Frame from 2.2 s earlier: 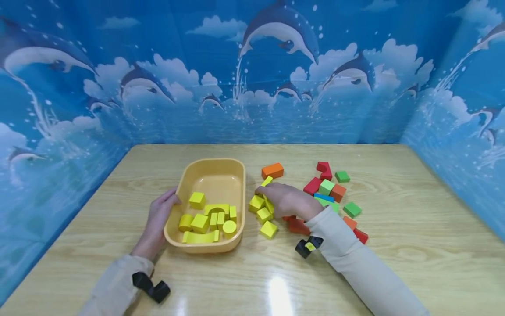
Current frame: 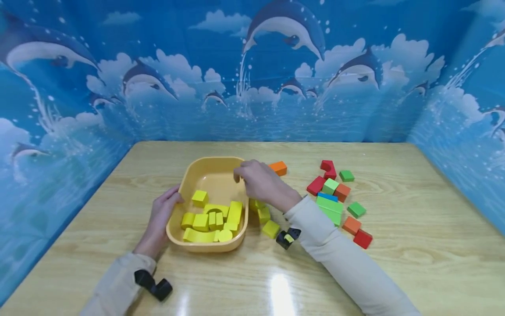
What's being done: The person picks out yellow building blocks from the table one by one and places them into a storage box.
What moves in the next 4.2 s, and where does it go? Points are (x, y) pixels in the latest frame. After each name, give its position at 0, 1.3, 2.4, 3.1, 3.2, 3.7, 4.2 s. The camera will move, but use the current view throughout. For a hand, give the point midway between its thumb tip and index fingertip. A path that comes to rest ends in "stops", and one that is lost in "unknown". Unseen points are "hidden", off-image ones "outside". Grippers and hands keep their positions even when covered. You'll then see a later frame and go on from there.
flat yellow rectangular block: hidden (256, 167) (215, 201) stops
right hand: (241, 184) (258, 167) (220, 199) (230, 187) (240, 181) (251, 203) (253, 199)

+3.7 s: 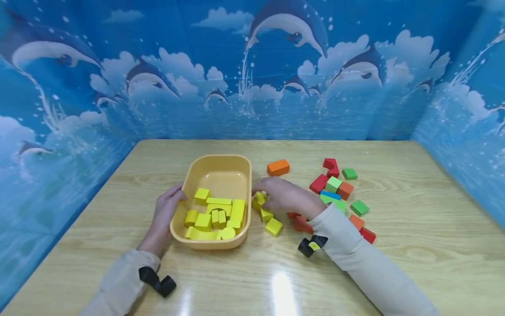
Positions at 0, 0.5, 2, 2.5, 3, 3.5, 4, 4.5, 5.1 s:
yellow cube block: (259, 201) (261, 198) (197, 205) (196, 205) (197, 206) stops
yellow cube block: (266, 214) (266, 214) (266, 214) (266, 214) (266, 214) (266, 214) (266, 214) (267, 216) (262, 185)
right hand: (254, 201) (256, 198) (194, 204) (195, 205) (197, 200) (197, 204) (222, 184) (257, 207) (254, 193)

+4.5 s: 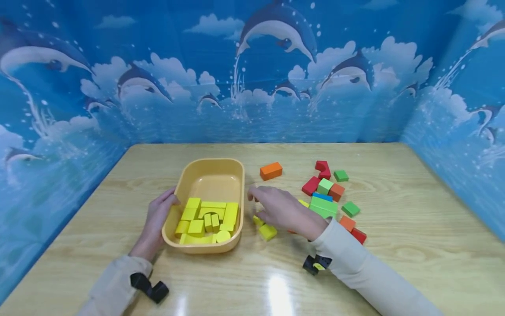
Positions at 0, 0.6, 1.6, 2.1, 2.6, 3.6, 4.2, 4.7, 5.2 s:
yellow cube block: (259, 219) (254, 187) (229, 197) stops
yellow cube block: (267, 232) (267, 232) (267, 232) (267, 232) (267, 232) (264, 230) (254, 202) (220, 188) (221, 196)
right hand: (249, 210) (246, 195) (227, 196) (223, 196) (225, 199) (262, 229) (249, 207) (216, 192) (222, 196)

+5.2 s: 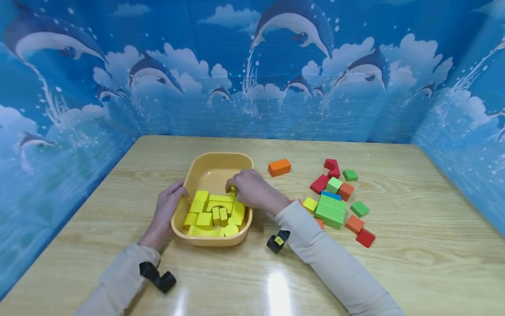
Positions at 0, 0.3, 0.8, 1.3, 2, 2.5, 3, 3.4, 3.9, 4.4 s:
yellow cube block: (310, 205) (310, 205) (310, 205) (310, 205) (309, 200) (254, 184) (211, 218) stops
right hand: (232, 191) (233, 192) (241, 179) (296, 199) (304, 205) (247, 191) (209, 222) (216, 223) (216, 223) (210, 223)

